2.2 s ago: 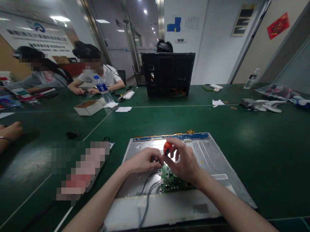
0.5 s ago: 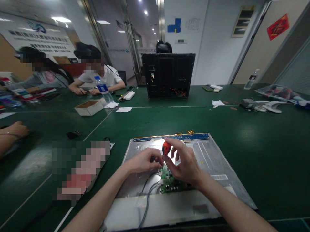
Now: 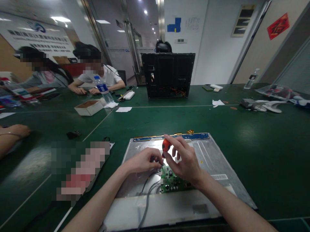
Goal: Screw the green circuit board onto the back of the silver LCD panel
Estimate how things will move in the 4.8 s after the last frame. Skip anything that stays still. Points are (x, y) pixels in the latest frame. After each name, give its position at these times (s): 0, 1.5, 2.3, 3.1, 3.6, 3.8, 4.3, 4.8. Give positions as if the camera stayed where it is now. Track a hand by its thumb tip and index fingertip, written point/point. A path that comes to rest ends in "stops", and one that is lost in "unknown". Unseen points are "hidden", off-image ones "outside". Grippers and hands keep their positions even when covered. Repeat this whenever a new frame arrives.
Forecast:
left hand: (161, 167)/(161, 168) (162, 167)/(161, 168) (157, 157)/(159, 158) stops

